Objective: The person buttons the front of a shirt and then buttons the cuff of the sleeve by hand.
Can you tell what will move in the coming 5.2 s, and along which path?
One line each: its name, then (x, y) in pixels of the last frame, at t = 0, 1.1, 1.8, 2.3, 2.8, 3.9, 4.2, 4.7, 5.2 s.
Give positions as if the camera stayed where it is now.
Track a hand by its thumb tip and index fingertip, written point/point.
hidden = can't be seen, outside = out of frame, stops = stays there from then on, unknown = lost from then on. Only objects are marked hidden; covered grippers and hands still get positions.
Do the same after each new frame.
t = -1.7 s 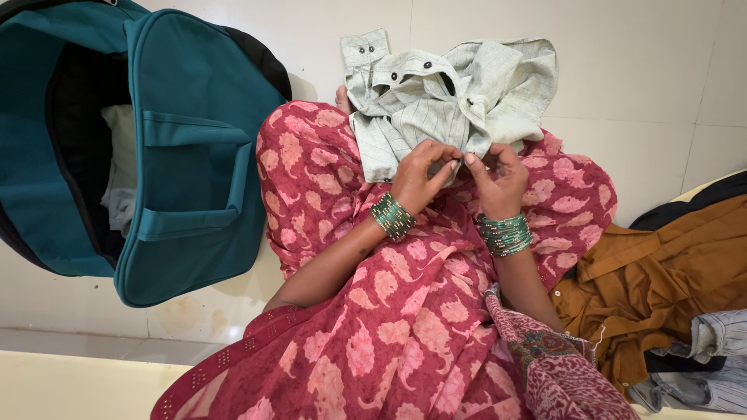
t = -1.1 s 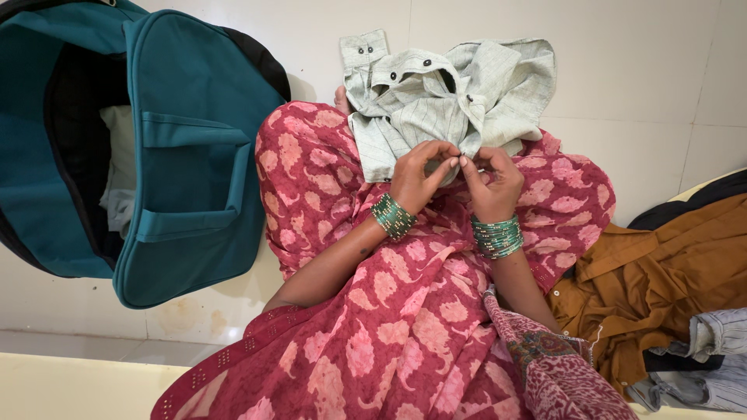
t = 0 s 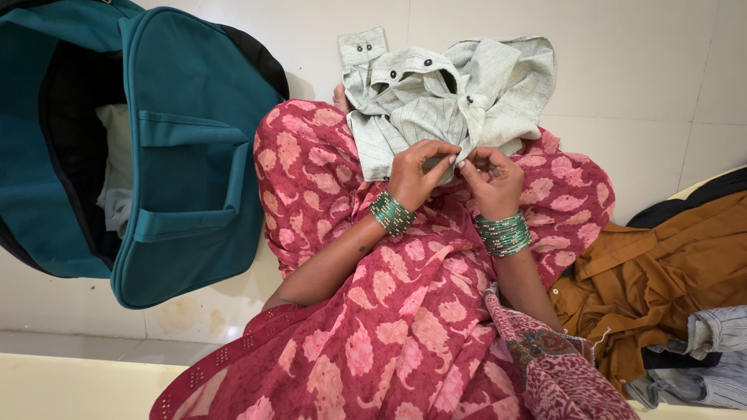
light grey-green button-up shirt: (451, 103) (451, 101) (451, 101) (451, 100) (451, 100) (461, 93) (465, 86) (466, 86) (454, 90)
left hand: (451, 159)/(456, 148) (457, 145)/(453, 138) (456, 149)/(452, 134) (457, 153)/(451, 132) (456, 150)/(449, 130) (454, 120)/(445, 98) (449, 97)/(440, 75) (459, 98)/(451, 76) (450, 145)/(457, 126)
right hand: (463, 162)/(468, 154) (461, 156)/(468, 151) (465, 151)/(471, 146) (473, 149)/(472, 144) (468, 147)/(473, 142) (461, 158)/(469, 139) (473, 146)/(480, 141) (454, 143)/(461, 144) (463, 140)/(463, 139)

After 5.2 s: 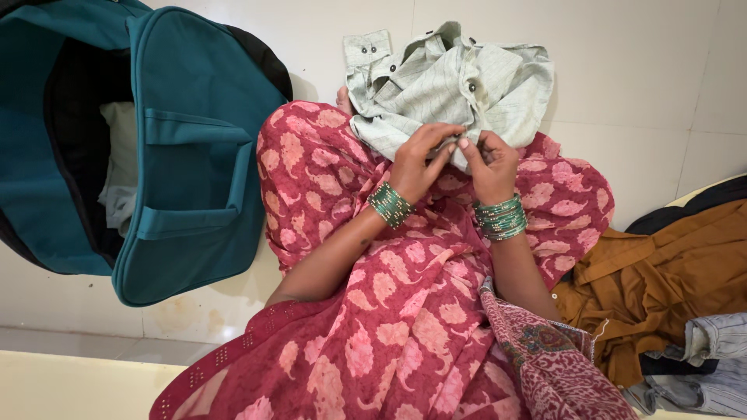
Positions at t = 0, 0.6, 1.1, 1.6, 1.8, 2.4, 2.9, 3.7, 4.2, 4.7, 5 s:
left hand: (451, 146)/(459, 127) (449, 148)/(454, 136) (451, 153)/(455, 141) (451, 154)/(453, 146) (452, 152)/(452, 143) (453, 151)/(453, 142) (461, 157)/(451, 147) (452, 147)/(446, 140) (455, 154)/(443, 124) (451, 155)/(445, 117) (448, 152)/(437, 118)
right hand: (464, 141)/(464, 141) (468, 149)/(474, 140) (466, 153)/(474, 146) (468, 156)/(473, 152) (467, 155)/(472, 151) (468, 156)/(470, 148) (463, 154)/(468, 149) stops

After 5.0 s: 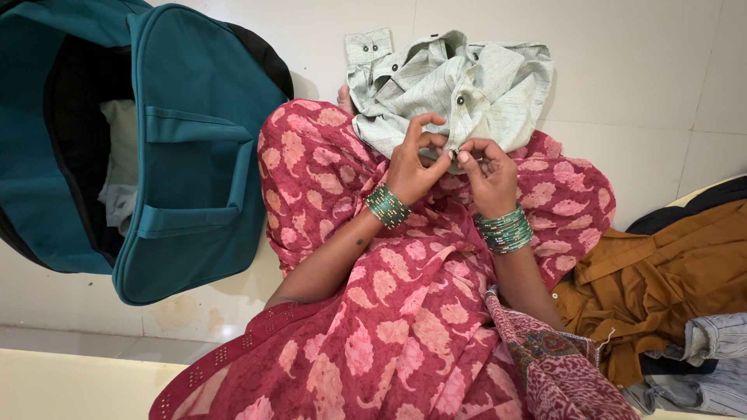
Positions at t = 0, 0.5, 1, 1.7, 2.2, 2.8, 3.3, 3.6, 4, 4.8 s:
light grey-green button-up shirt: (453, 91) (453, 91) (452, 90) (463, 85) (471, 87) (458, 83) (455, 84) stops
left hand: (449, 153)/(438, 120) (451, 150)/(437, 121) (450, 147)/(441, 118) (457, 124)/(444, 90) (455, 82)/(439, 46) (437, 127)/(436, 104) (434, 120)/(440, 105) (437, 118)/(436, 111) (442, 128)/(441, 123) (446, 143)/(446, 133)
right hand: (462, 154)/(462, 148) (465, 152)/(467, 147) (457, 150)/(470, 145) (458, 150)/(475, 118) (471, 143)/(474, 125) (484, 131)/(488, 116) (489, 131)/(496, 124) (491, 130)/(497, 127) (483, 137)/(487, 131) (469, 143)/(470, 137)

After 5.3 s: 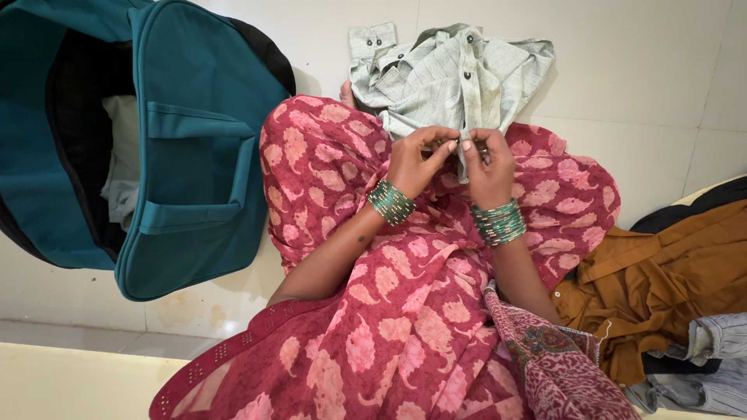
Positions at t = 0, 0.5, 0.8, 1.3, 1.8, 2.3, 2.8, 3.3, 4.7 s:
left hand: (452, 143)/(453, 132) (452, 146)/(454, 136) (454, 146)/(456, 137) (451, 144)/(451, 136) (452, 145)/(453, 137) (453, 142)/(449, 138) (452, 140)/(447, 121) (451, 141)/(442, 120) (452, 146)/(437, 127)

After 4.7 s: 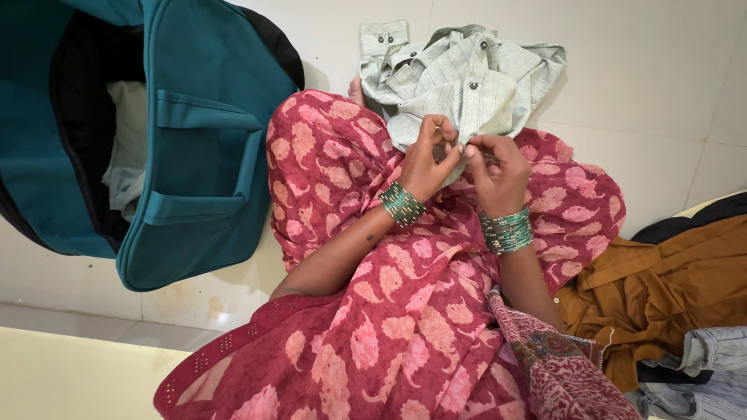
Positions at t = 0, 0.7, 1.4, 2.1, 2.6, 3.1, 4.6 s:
light grey-green button-up shirt: (462, 84) (466, 87) (496, 104) (577, 86) (644, 71) (524, 115) (557, 50)
left hand: (462, 147)/(447, 127) (458, 137)/(453, 113) (425, 80)/(368, 76) unknown
right hand: (472, 149)/(476, 142) (501, 143)/(490, 131) (590, 150)/(579, 152) unknown

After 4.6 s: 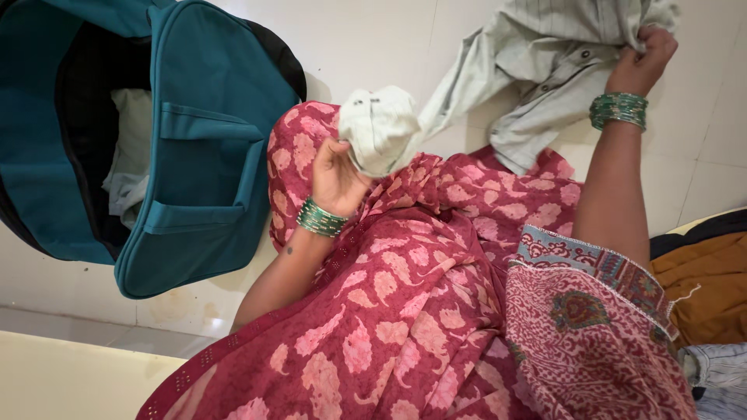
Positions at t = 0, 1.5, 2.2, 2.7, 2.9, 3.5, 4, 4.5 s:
light grey-green button-up shirt: (549, 61) (536, 69) stops
left hand: (345, 140)/(370, 116) (430, 155)/(422, 159) (437, 167)/(439, 154) (433, 176)/(434, 161) (431, 181)/(432, 166) (429, 183)/(423, 150) (430, 185)/(435, 164) (428, 188)/(438, 173)
right hand: (633, 44)/(644, 20) (448, 162)/(453, 141) (458, 163)/(463, 156) (455, 173)/(458, 163) (451, 174)/(455, 168) (441, 184)/(448, 175) (451, 177)/(453, 171) (453, 178)/(457, 170)

